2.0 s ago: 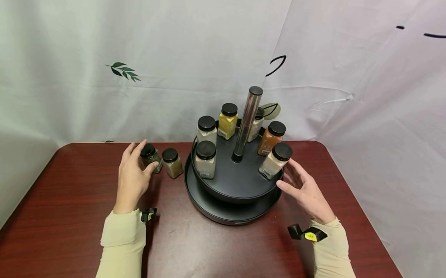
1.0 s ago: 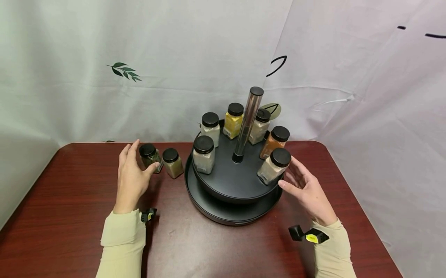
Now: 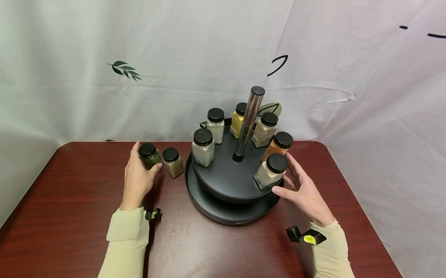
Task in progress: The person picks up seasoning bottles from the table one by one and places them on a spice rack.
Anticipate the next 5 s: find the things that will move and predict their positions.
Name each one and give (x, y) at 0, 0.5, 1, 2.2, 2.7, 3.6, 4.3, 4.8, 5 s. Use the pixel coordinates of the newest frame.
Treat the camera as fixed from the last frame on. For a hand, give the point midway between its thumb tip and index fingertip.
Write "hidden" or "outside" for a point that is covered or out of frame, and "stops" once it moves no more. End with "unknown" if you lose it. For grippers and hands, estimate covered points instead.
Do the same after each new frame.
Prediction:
green herb jar with black lid: (151, 157) (150, 156) (150, 157) (137, 145) (141, 143) (174, 152) (199, 156) (208, 159) (210, 161)
left hand: (141, 153) (141, 152) (140, 154) (126, 142) (131, 141) (166, 149) (192, 155) (202, 158) (204, 159)

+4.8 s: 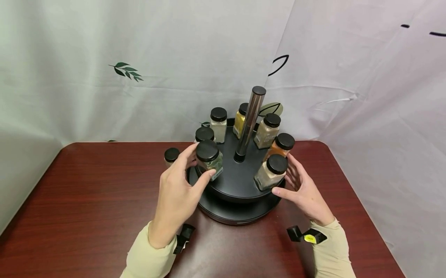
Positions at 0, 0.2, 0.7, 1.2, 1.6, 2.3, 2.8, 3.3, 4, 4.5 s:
olive-brown spice jar with black lid: (172, 158) (172, 158) (172, 158) (172, 158) (172, 158) (172, 158) (172, 158) (172, 158) (172, 158) (186, 170)
left hand: (203, 158) (205, 159) (207, 161) (208, 163) (207, 164) (169, 154) (161, 151) (162, 152) (167, 161) (167, 165)

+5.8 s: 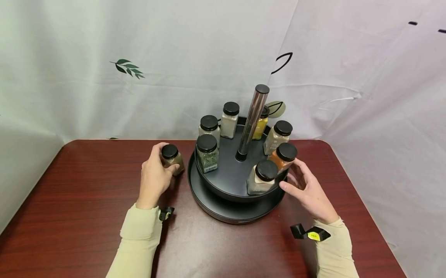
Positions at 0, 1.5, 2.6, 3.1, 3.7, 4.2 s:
olive-brown spice jar with black lid: (172, 158) (165, 152) (205, 159) (217, 163) stops
left hand: (167, 156) (158, 148) (199, 156) (214, 160) (216, 163) (216, 164)

